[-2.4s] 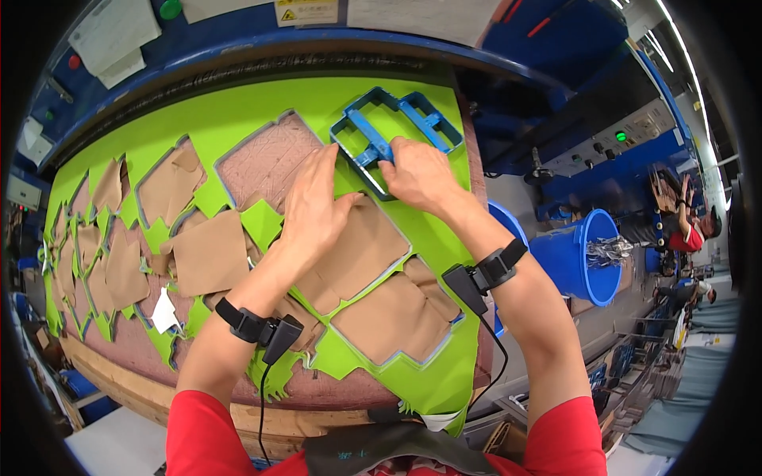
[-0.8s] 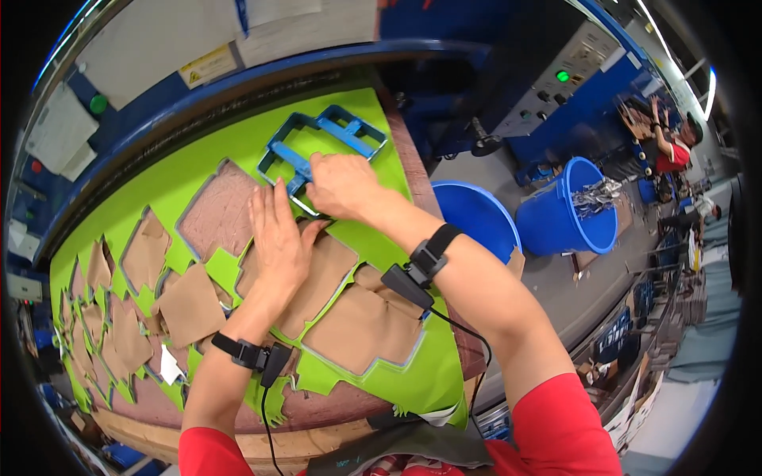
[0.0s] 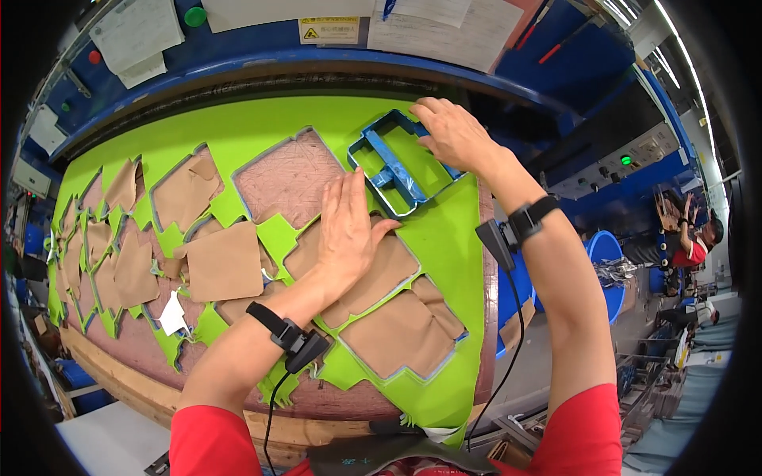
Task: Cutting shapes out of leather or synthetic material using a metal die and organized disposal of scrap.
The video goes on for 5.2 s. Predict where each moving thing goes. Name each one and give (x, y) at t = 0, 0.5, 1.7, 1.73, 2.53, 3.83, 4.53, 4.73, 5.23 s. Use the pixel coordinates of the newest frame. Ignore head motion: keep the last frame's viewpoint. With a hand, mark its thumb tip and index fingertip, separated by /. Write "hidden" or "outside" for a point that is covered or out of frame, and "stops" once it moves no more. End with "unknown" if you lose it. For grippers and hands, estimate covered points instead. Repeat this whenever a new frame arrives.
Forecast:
blue stepped metal cutting die: (402, 163) (438, 160) (427, 159) (425, 153) (400, 162) hidden hidden hidden hidden
left hand: (390, 223)/(361, 169) (387, 223)/(355, 166) (384, 223)/(349, 167) (384, 222)/(349, 166) (379, 212)/(356, 163) (570, 333)/(589, 322) (588, 359)/(604, 349) (575, 298)/(590, 282) (486, 215)/(497, 186)
right hand: (422, 136)/(418, 115) (470, 133)/(477, 138) (451, 152)/(466, 150) (453, 151)/(469, 150) (427, 165)/(443, 166) outside outside stops

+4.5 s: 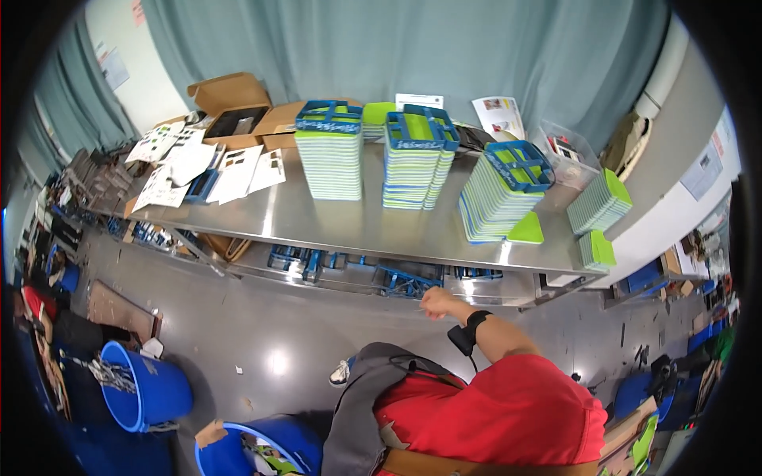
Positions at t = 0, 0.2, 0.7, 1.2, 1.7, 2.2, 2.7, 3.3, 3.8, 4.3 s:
long blue rectangular cutting die: (201, 186) (201, 186) (201, 186) (201, 186) (201, 186) (200, 182) (199, 182) (182, 200) (167, 185) (167, 185)
left hand: (161, 456)/(147, 456) outside unknown
right hand: (421, 306)/(424, 309) (420, 309)/(425, 314) (418, 312)/(421, 313) (432, 312)/(432, 315) (387, 300)/(394, 303) (215, 202)/(213, 193) (214, 203)/(216, 199) (211, 221)/(215, 219) (183, 250)/(178, 241) (223, 279)/(222, 277)

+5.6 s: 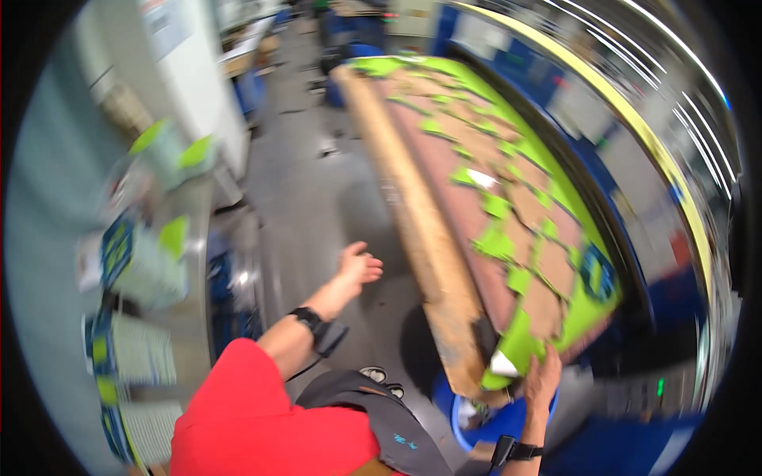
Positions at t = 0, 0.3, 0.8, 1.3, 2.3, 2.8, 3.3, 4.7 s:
left hand: (368, 256)/(363, 243) (246, 277)/(238, 273) (194, 383)/(177, 388) (270, 414)/(268, 402) (415, 246)/(424, 244) (528, 167)/(539, 159) (517, 204)/(517, 205) (560, 262)/(581, 244)
right hand: (532, 360)/(548, 346) (532, 328)/(543, 316) (525, 321)/(537, 312) (525, 334)/(538, 321) (545, 319)/(558, 314) (541, 316)/(557, 314) (537, 309)/(554, 309) (593, 288)/(602, 298)

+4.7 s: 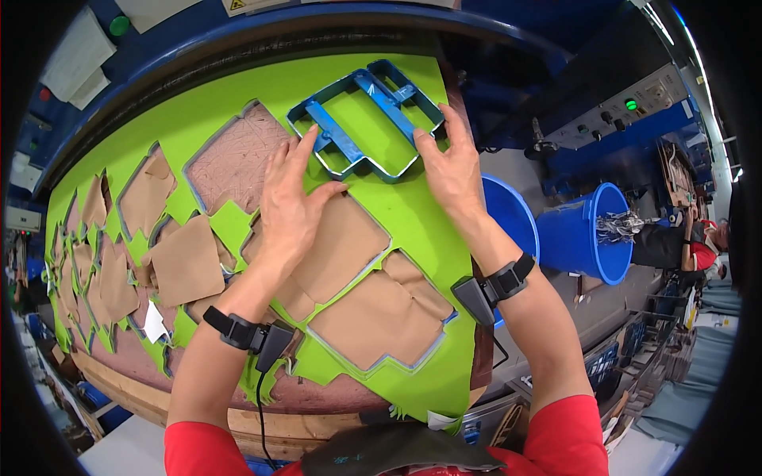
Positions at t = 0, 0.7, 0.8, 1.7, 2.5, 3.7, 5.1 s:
blue stepped metal cutting die: (366, 121) (370, 112) (370, 112) (379, 105) (363, 115) (368, 123) (396, 106)
left hand: (331, 185)/(313, 127) (337, 187)/(309, 126) (335, 188)/(302, 125) (344, 183)/(291, 123) (342, 187)/(287, 122) (351, 183)/(302, 132) (375, 156)/(362, 124)
right hand: (420, 133)/(445, 109) (359, 158)/(401, 109) (360, 161)/(400, 101) (398, 144)/(431, 82) (383, 164)/(414, 94) (435, 121)/(439, 99) (474, 98)/(473, 82)

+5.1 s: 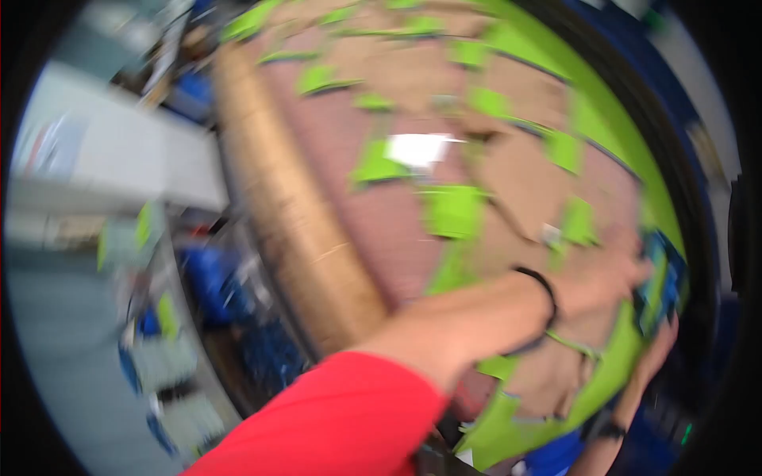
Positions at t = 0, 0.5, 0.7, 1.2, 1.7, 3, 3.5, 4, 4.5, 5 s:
blue stepped metal cutting die: (658, 283) (651, 277) (646, 266) (641, 255) (632, 235) (647, 277) stops
left hand: (637, 298)/(652, 276) (608, 279)/(641, 247) (603, 267)/(632, 238) (600, 259)/(628, 236) (591, 241)/(607, 227) (620, 263)/(642, 251) (621, 268)/(644, 254) (620, 257)/(638, 259) (618, 240)/(633, 209) (607, 262)/(643, 235)
right hand: (671, 326)/(676, 315) (671, 324)/(671, 308) (672, 339)/(671, 327) (635, 324)/(647, 317) (638, 328)/(651, 320) (656, 324)/(664, 313) (636, 321)/(662, 309) (641, 323)/(653, 319) stops

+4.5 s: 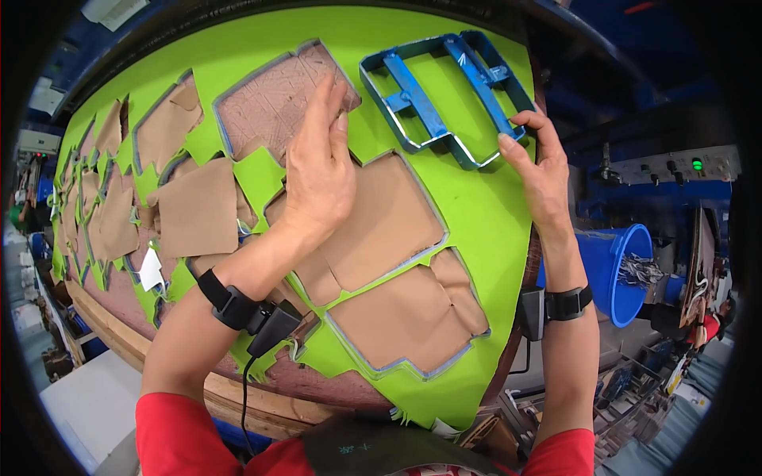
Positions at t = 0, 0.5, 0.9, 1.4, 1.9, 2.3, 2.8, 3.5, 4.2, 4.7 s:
left hand: (343, 120)/(327, 77) (378, 142)/(380, 74) (390, 154)/(378, 94) (378, 156)/(374, 97) (393, 158)/(382, 98) (403, 161)/(389, 99) (399, 161)/(388, 99) (391, 157)/(382, 99) (391, 147)/(366, 71) (384, 159)/(373, 103)
right hand: (502, 142)/(513, 125) (494, 140)/(506, 121) (498, 140)/(510, 122) (506, 135)/(509, 121) (511, 138)/(513, 123) (517, 138)/(517, 125) (512, 139)/(514, 125) (508, 136)/(510, 122) (521, 182)/(534, 151) (508, 192)/(529, 154)

